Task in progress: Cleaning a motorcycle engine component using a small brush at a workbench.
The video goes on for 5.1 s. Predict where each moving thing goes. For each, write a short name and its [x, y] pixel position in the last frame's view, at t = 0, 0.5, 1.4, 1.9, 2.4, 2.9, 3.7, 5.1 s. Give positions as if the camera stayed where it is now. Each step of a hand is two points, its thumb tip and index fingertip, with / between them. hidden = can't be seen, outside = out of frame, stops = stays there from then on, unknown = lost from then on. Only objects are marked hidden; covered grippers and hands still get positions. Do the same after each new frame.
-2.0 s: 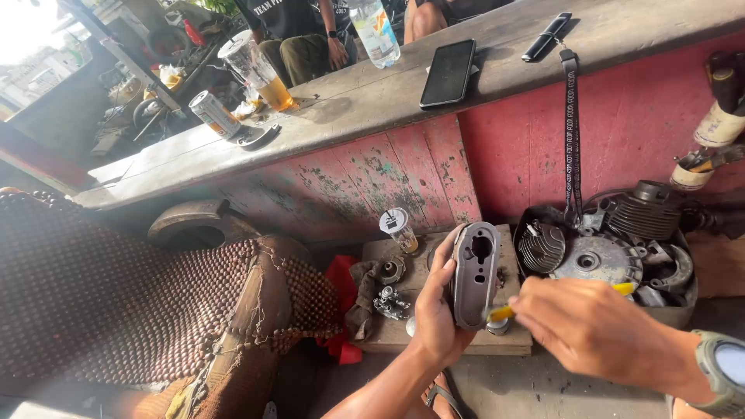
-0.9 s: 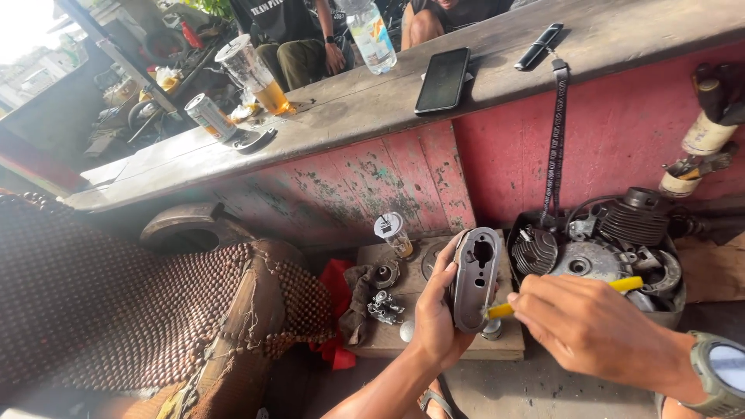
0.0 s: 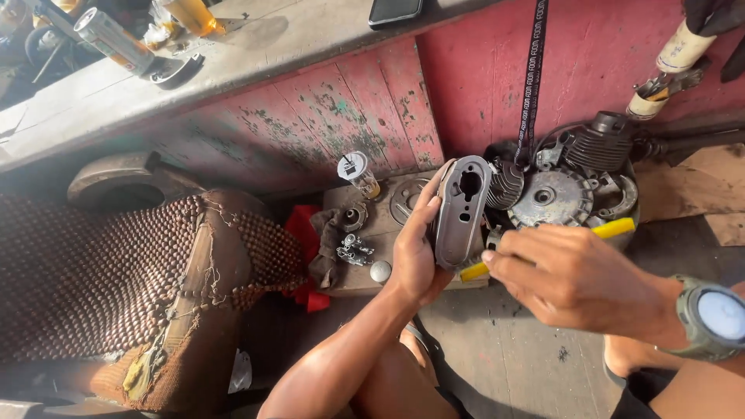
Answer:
oval metal air filter: [461, 212] [473, 217] [475, 221] [485, 228] [485, 228] [484, 229] [482, 232] [464, 229]
small yellow brush: [547, 249] [543, 246] [544, 263] [561, 242] [551, 261] [554, 256] [572, 238] [569, 244]
left hand: [437, 198]/[451, 165] [451, 204]/[465, 167] [454, 207]/[465, 169] [467, 214]/[481, 175] [467, 216]/[478, 175] [466, 217]/[477, 175] [462, 217]/[475, 178] [450, 212]/[470, 188]
right hand: [499, 276]/[493, 267] [493, 264]/[499, 268] [490, 281]/[495, 276] [500, 255]/[514, 261] [495, 278]/[495, 268] [496, 275]/[501, 269] [513, 251]/[515, 248] [515, 263]/[513, 258]

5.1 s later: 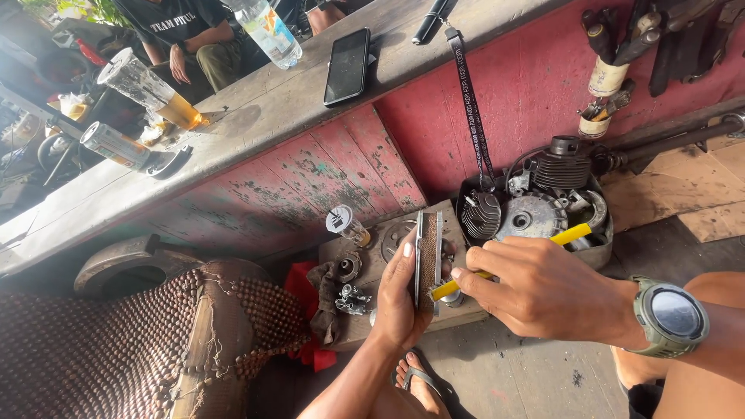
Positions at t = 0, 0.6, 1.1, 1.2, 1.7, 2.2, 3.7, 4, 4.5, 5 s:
small yellow brush: [510, 262] [503, 274] [512, 246] [520, 231] [512, 252] [512, 256] [548, 190] [543, 182] [498, 212] [500, 207]
left hand: [412, 249]/[430, 225] [409, 250]/[420, 222] [414, 250]/[422, 220] [416, 251]/[423, 222] [418, 253]/[424, 223] [422, 249]/[433, 223] [424, 268]/[432, 240] [415, 251]/[423, 225] [428, 259]/[446, 228] [431, 262]/[447, 230]
right hand: [468, 287]/[466, 282] [465, 304]/[471, 302] [468, 275]/[469, 272] [476, 259]/[477, 254] [464, 283]/[475, 281] [472, 290]/[478, 288] [503, 211]/[501, 201] [505, 202]/[494, 199] [485, 232]/[476, 240] [508, 222]/[475, 235]

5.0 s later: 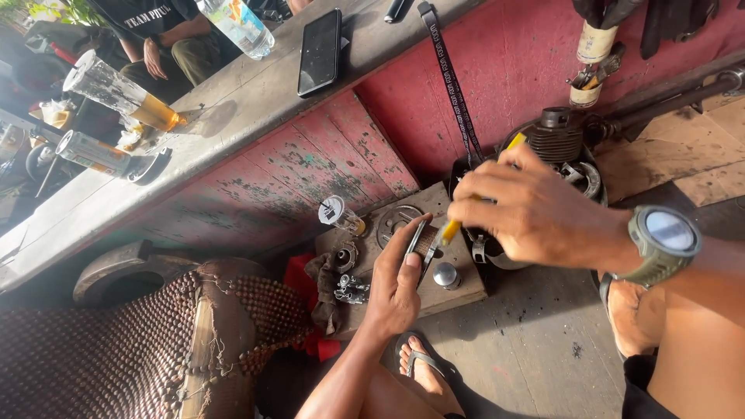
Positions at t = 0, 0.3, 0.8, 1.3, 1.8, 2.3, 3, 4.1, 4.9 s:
small yellow brush: [480, 190] [483, 185] [477, 206] [483, 190] [480, 205] [480, 210] [479, 215] [484, 212] [485, 211]
left hand: [411, 253]/[429, 218] [411, 255]/[429, 216] [442, 265]/[427, 222] [439, 256]/[424, 215] [437, 258]/[425, 217] [428, 251]/[417, 222] [420, 255]/[400, 235] [413, 258]/[395, 249] [400, 265]/[380, 257]
right hand: [490, 205]/[455, 221] [495, 195]/[459, 211] [495, 218]/[454, 232] [502, 202]/[458, 215] [487, 214]/[447, 228] [483, 220]/[451, 233] [477, 226]/[454, 235] [480, 225]/[457, 233] [477, 222]/[457, 229]

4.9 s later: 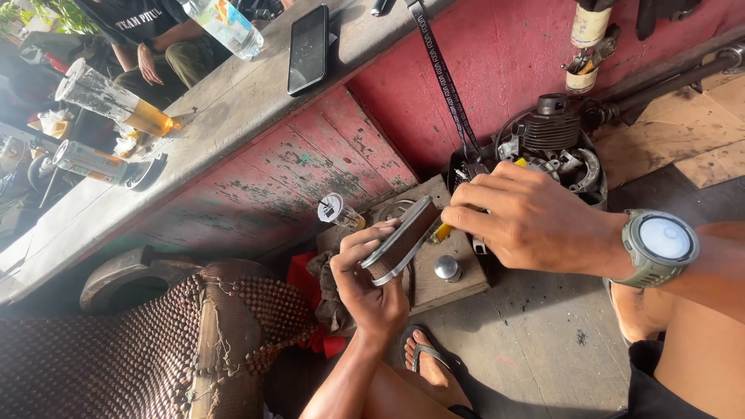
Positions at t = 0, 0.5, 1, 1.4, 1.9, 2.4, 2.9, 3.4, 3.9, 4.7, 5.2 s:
oval metal air filter: [403, 241] [404, 241] [406, 246] [404, 251] [383, 264] [370, 263] [378, 260] [392, 253] [399, 243] [383, 254] [382, 262]
small yellow brush: [478, 200] [478, 206] [477, 221] [473, 219] [467, 221] [464, 241] [464, 250] [460, 257] [469, 240] [461, 232] [465, 222]
left hand: [395, 258]/[374, 251] [400, 259]/[379, 247] [402, 262]/[380, 250] [401, 264]/[380, 255] [374, 277]/[353, 263] [358, 281]/[337, 269] [373, 271]/[356, 240] [390, 259]/[393, 248] [399, 242]/[407, 235] [406, 259]/[398, 236] [404, 265]/[375, 259]
right hand: [471, 211]/[451, 220] [468, 218]/[448, 221] [463, 235]/[442, 234] [460, 236]/[441, 233] [442, 245]/[438, 238] [441, 257]/[431, 250] [435, 266]/[421, 257] [437, 268]/[425, 260] [455, 253]/[428, 225] [438, 251]/[428, 239] [453, 229]/[437, 227]

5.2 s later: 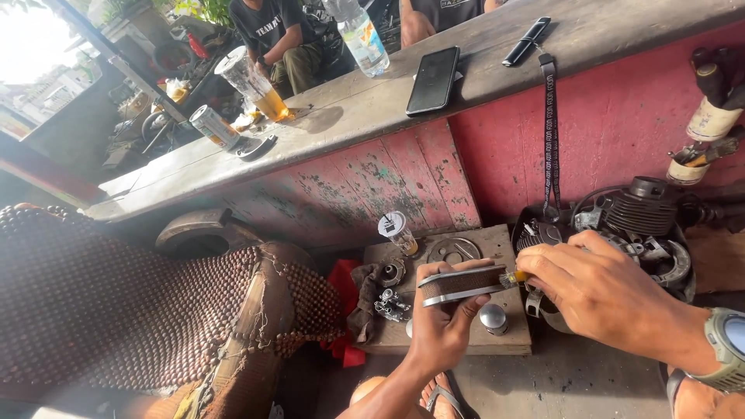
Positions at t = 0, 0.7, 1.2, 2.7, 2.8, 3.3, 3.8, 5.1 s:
oval metal air filter: [463, 284] [449, 297] [454, 291] [470, 286] [463, 282] [465, 285] [459, 285] [485, 289]
small yellow brush: [553, 272] [532, 288] [548, 273] [567, 273] [569, 267] [570, 274] [571, 268] [561, 282]
left hand: [485, 294]/[456, 279] [467, 307]/[440, 290] [473, 300]/[443, 285] [495, 293]/[464, 278] [487, 289]/[458, 275] [486, 291]/[459, 278] [481, 291]/[452, 277] [496, 293]/[485, 279]
right hand: [538, 276]/[522, 269] [522, 292]/[506, 289] [536, 280]/[523, 278] [541, 283]/[528, 274] [548, 272]/[533, 267] [538, 289]/[525, 279] [549, 274]/[534, 273] [534, 294]/[522, 287]

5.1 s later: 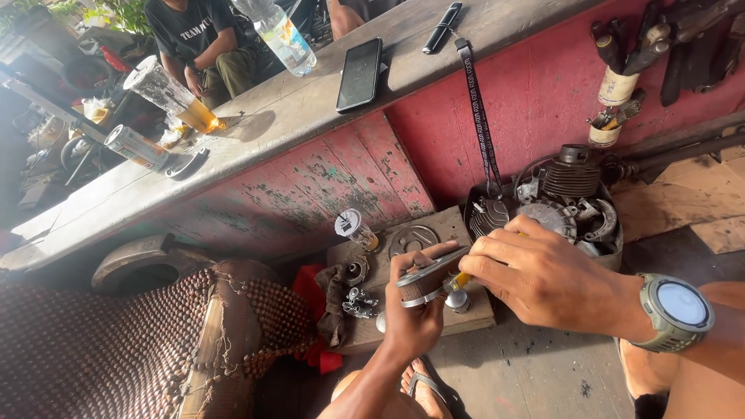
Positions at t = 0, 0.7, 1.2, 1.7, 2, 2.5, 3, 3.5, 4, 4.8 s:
oval metal air filter: [432, 277] [424, 274] [431, 272] [429, 272] [435, 272] [439, 265] [442, 240] [443, 242] [442, 254] [442, 251]
small yellow brush: [498, 258] [503, 250] [497, 256] [504, 247] [499, 264] [504, 246] [515, 186] [516, 200] [505, 207] [509, 195]
left hand: [443, 279]/[430, 268] [446, 276]/[422, 261] [441, 278]/[427, 264] [449, 273]/[425, 261] [440, 284]/[435, 261] [467, 279]/[440, 253] [456, 248]/[439, 216] [451, 253]/[437, 210] [427, 249]/[442, 218] [418, 240]/[452, 217]
right hand: [476, 275]/[464, 270] [483, 270]/[465, 260] [477, 275]/[464, 268] [490, 264]/[467, 254] [470, 284]/[460, 272] [475, 263]/[464, 253] [486, 198]/[473, 192] [496, 220]/[488, 207] [476, 229]/[471, 218] [475, 202]/[470, 194]

